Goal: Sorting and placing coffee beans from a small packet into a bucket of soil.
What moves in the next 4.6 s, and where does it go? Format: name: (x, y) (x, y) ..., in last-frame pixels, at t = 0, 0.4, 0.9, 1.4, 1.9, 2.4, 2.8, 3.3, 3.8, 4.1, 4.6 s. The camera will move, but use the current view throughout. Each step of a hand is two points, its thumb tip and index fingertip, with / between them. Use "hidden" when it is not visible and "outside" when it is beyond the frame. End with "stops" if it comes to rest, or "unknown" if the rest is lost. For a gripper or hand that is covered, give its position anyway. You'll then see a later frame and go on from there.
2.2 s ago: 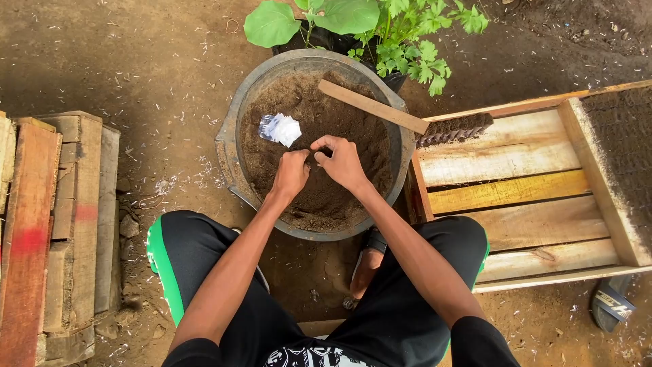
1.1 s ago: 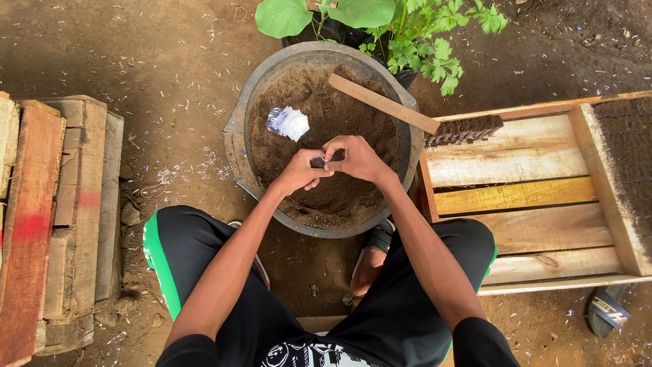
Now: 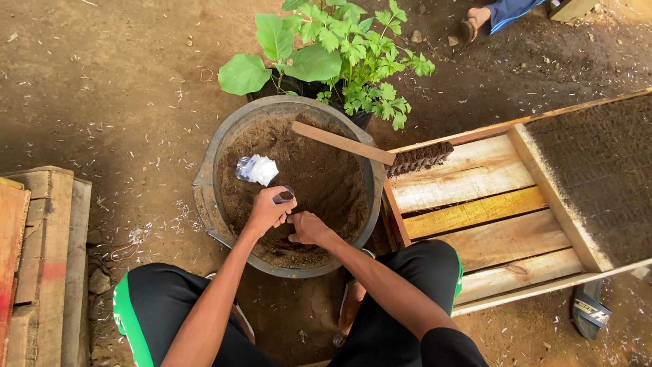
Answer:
small clear plastic seedling bag: (283, 197) (281, 198) (287, 201) (282, 194) (274, 189) (277, 195) (282, 193) (278, 193) (272, 185) (269, 195) (278, 198)
left hand: (293, 203)/(294, 197) (293, 205)/(291, 200) (298, 210)/(293, 210) (296, 203)/(291, 199) (291, 195)/(289, 189) (288, 202)/(286, 196) (293, 201)/(292, 193) (291, 196)/(288, 198) (279, 196)/(282, 187) (278, 201)/(277, 201) (285, 203)/(290, 193)
right hand: (286, 236)/(290, 220) (295, 217)/(292, 205) (291, 188)/(286, 180) (296, 176)/(290, 169) (275, 236)/(279, 216) (298, 200)/(294, 191) (291, 180)/(285, 173) (298, 173)/(291, 170) (283, 237)/(286, 221) (294, 217)/(290, 208) (295, 187)/(286, 176)

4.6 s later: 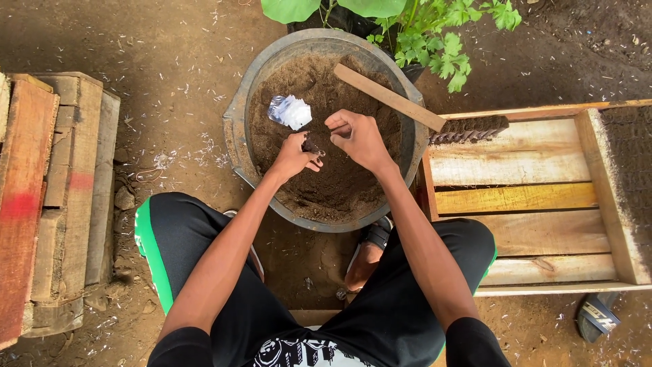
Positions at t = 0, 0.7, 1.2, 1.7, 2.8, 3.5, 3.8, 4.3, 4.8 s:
small clear plastic seedling bag: (311, 147) (320, 153) (341, 150) (518, 129) (508, 126) hidden hidden hidden hidden
bundle of white plastic bags: (290, 112) (290, 112) (290, 112) (290, 112) (290, 112) (288, 109) (284, 108) (276, 112) (287, 108)
left hand: (318, 153)/(324, 143) (324, 168)/(327, 136) (332, 158)/(330, 139) unknown
right hand: (334, 137)/(327, 124) (318, 166)/(319, 151) (340, 153)/(348, 152) (508, 134)/(516, 138) (511, 137)/(511, 129) (464, 59)/(458, 49) (287, 115)/(290, 96) (281, 100)/(282, 99) (317, 128)/(329, 108)

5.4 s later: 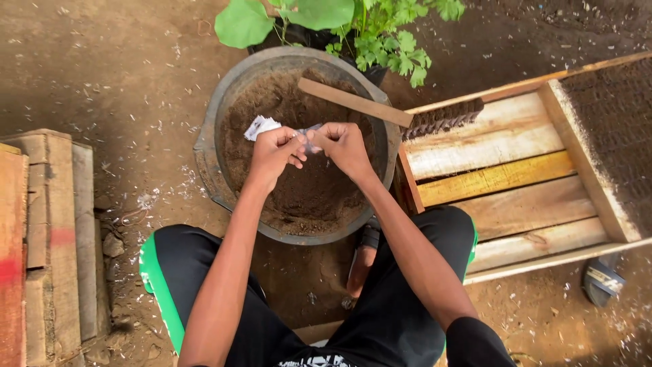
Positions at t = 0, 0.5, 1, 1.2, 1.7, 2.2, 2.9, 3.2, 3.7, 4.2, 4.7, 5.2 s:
small clear plastic seedling bag: (307, 141) (299, 153) (298, 148) (298, 153) (294, 140) (299, 137) (301, 133) (302, 131) (296, 137) (293, 138) (294, 152) (277, 157)
left hand: (302, 136)/(304, 143) (301, 144)/(299, 153) (299, 144)/(292, 147) (301, 142)/(294, 149) (293, 138)/(289, 144) (292, 139)/(294, 137) (294, 130)/(300, 134) (307, 138)/(303, 130) (288, 143)/(286, 147) (284, 147)/(289, 142) (290, 154)/(295, 147) (270, 153)/(273, 156)
right hand: (306, 131)/(311, 147) (295, 153)/(300, 154) (303, 152)/(305, 151) (302, 148)/(305, 149) (302, 144)/(308, 149) (305, 142)/(311, 144) (307, 134)/(313, 134) (304, 138)/(306, 136) (306, 146)/(311, 146) (305, 143)/(310, 143) (302, 148)/(307, 147) (286, 175)/(303, 151)

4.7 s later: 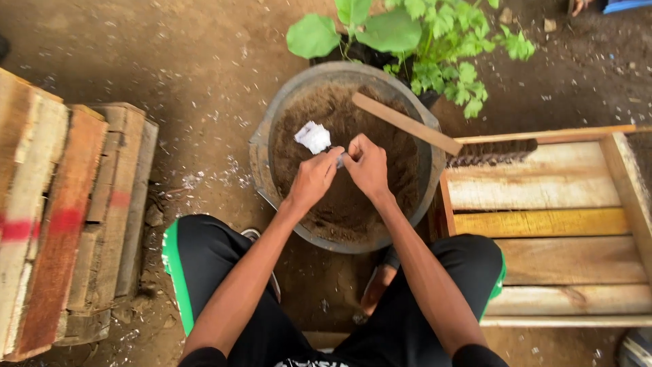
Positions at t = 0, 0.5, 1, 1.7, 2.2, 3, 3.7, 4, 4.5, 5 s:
small clear plastic seedling bag: (339, 160) (321, 161) (325, 161) (324, 157) (327, 161) (331, 167) (353, 176) (353, 173) (344, 165) (342, 165)
left hand: (335, 161)/(341, 155) (316, 157)/(318, 160) (319, 156)/(321, 159) (317, 152)/(320, 156) (322, 171)/(319, 182) (326, 162)/(323, 168) (348, 170)/(350, 175) (353, 174)/(356, 165) (344, 168)/(348, 157) (344, 162)/(348, 173)
right hand: (347, 157)/(352, 157) (325, 180)/(345, 160) (329, 187)/(336, 173) (368, 175)/(371, 175) (239, 127)/(235, 118) (320, 188)/(339, 178) (358, 165)/(356, 161) (366, 164)/(363, 160) (365, 167)/(359, 157) (349, 181)/(351, 176)

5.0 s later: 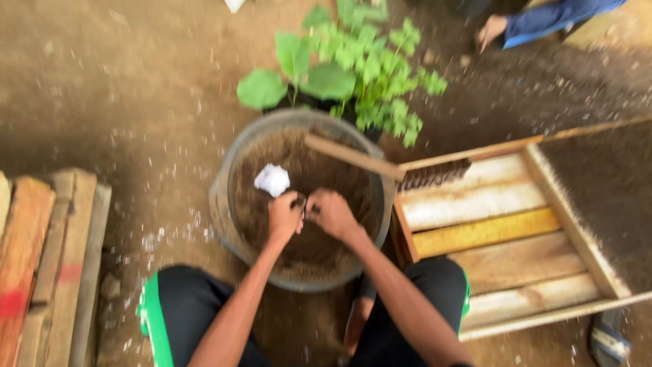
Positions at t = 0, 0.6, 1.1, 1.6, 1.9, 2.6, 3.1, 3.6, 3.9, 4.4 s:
small clear plastic seedling bag: (301, 204) (306, 212) (301, 215) (298, 219) (299, 223) (296, 222) stops
left hand: (302, 201)/(306, 210) (314, 219)/(314, 204) (313, 219)/(314, 212) (310, 225)/(311, 219) (311, 231)/(312, 226) (308, 229)/(306, 230) (309, 229)/(302, 233) (308, 230)/(308, 225) (309, 225)/(307, 212) (304, 227)/(305, 215)
right hand: (309, 217)/(309, 213) (308, 206)/(309, 205) (308, 217)/(304, 212) (306, 220)/(302, 217) (308, 224)/(307, 225) (306, 227)/(305, 225) (306, 226)/(306, 229) (307, 225)/(308, 227) (306, 225)/(306, 225) (305, 224)/(304, 223)

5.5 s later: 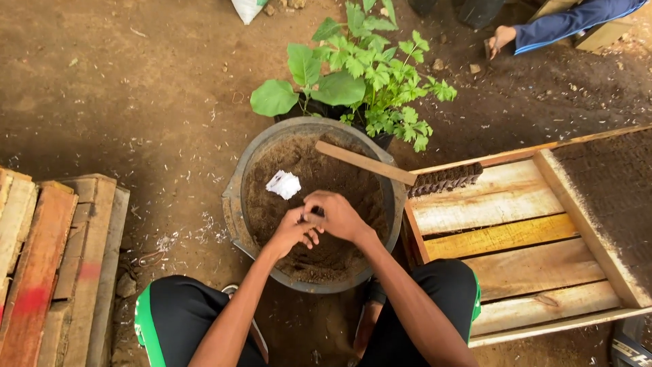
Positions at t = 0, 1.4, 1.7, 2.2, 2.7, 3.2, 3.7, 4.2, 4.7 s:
small clear plastic seedling bag: (311, 215) (327, 230) (325, 228) (320, 222) (317, 219) (314, 211) (297, 213) (294, 215) (311, 219)
left hand: (313, 223)/(321, 221) (331, 244)/(329, 229) (329, 242)/(330, 235) (328, 238)/(326, 233) (327, 229)/(319, 231) (322, 219)/(323, 221) (314, 219)/(313, 213) (305, 222)/(306, 216) (322, 225)/(315, 228)
right hand: (305, 216)/(307, 212) (323, 213)/(319, 203) (323, 216)/(316, 204) (328, 220)/(321, 215) (325, 225)/(323, 220) (314, 217)/(316, 213) (321, 213)/(324, 202) (309, 252)/(308, 239) (317, 207)/(314, 203)

